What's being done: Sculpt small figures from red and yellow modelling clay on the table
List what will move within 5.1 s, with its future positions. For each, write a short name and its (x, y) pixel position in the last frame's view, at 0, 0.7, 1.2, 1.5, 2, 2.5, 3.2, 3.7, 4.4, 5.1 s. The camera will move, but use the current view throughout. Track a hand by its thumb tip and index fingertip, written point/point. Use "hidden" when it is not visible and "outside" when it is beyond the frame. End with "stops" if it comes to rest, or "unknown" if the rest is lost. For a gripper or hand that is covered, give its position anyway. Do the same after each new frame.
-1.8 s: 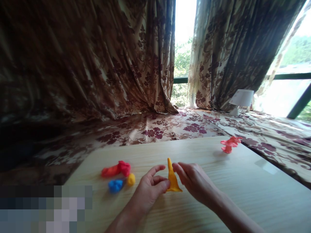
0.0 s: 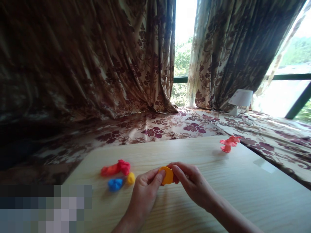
left hand: (166, 171)/(169, 169) (165, 170)/(169, 168) (171, 178)/(173, 168) (166, 171)/(168, 165) (166, 173)/(167, 166) (165, 171)/(167, 167) (167, 175)/(168, 169) (170, 178)/(170, 172) (168, 175)/(166, 166) (175, 179)/(172, 164)
right hand: (173, 168)/(165, 173) (171, 171)/(165, 171) (172, 169)/(169, 175) (172, 169)/(168, 168) (170, 173)/(166, 173) (171, 173)/(167, 172) (171, 171)/(167, 172) (173, 170)/(170, 177) (170, 174)/(167, 173) (173, 169)/(172, 176)

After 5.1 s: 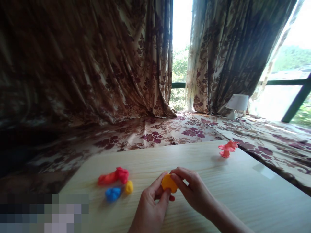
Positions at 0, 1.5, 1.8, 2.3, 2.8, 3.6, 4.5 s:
left hand: (174, 188)/(171, 173) (175, 190)/(173, 174) (177, 191)/(174, 174) (171, 185)/(167, 170) (173, 187)/(169, 178) (172, 185)/(168, 172) (170, 192)/(165, 168)
right hand: (172, 177)/(172, 186) (175, 176)/(177, 183) (171, 181)/(173, 185) (172, 180)/(172, 180) (174, 177)/(171, 184) (173, 179)/(173, 185) (178, 167)/(175, 181)

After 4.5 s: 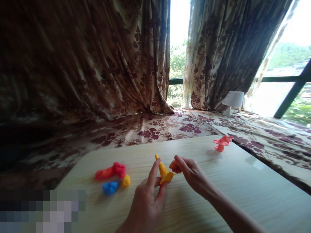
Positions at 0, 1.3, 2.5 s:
yellow clay figure with a long stem: (164, 172) (165, 181) (164, 180)
left hand: (165, 183)/(160, 161) (158, 182)/(164, 175) (166, 184)/(167, 175)
right hand: (173, 159)/(171, 173) (169, 184)/(169, 184) (168, 175)/(167, 180)

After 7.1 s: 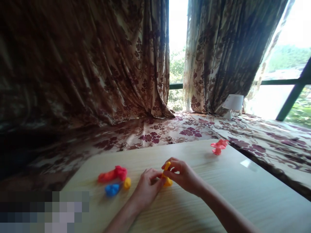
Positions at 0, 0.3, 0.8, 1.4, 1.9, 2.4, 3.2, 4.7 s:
yellow clay figure with a long stem: (167, 177) (167, 179) (156, 170) (155, 171) (155, 170) (163, 178) (163, 181) (161, 181)
left hand: (167, 177)/(168, 175) (169, 184)/(170, 177) (158, 170)/(159, 168) (157, 169)/(159, 167) (157, 169)/(160, 167) (165, 184)/(168, 180) (163, 184)/(167, 179) (164, 176)/(169, 175)
right hand: (165, 171)/(163, 173) (172, 182)/(167, 177) (166, 180)/(158, 175) (162, 180)/(159, 181) (165, 177)/(159, 180) (169, 178)/(168, 181) (168, 175)/(164, 177) (164, 163)/(166, 167)

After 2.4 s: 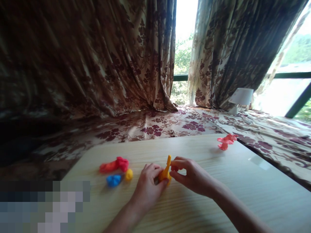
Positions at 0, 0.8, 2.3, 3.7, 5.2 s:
yellow clay figure with a long stem: (166, 172) (166, 174) (164, 175) (163, 164) (166, 166)
left hand: (168, 177)/(171, 174) (166, 178)/(171, 173) (167, 170)/(172, 169) (162, 169)/(161, 162) (161, 173)/(166, 160)
right hand: (173, 172)/(171, 175) (171, 169)/(167, 171) (168, 157)/(169, 160) (169, 159)/(170, 173) (170, 156)/(168, 170)

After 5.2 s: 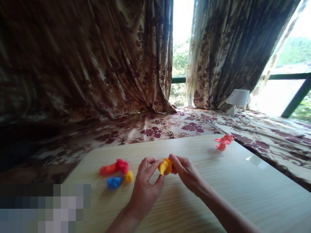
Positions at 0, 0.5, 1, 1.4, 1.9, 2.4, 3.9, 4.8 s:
yellow clay figure with a long stem: (166, 167) (162, 168) (161, 167) (164, 170) (165, 171) (166, 170) (162, 175) (163, 178)
left hand: (161, 173)/(165, 161) (162, 171)/(163, 164) (161, 171)/(162, 166) (160, 176)/(164, 168) (159, 179)/(166, 169) (160, 180)/(168, 168) (163, 177)/(163, 178) (164, 172)/(168, 167)
right hand: (169, 157)/(168, 171) (168, 158)/(166, 167) (167, 161)/(165, 168) (167, 160)/(166, 167) (168, 161)/(166, 168) (169, 159)/(169, 170) (164, 173)/(161, 178) (165, 172)/(156, 173)

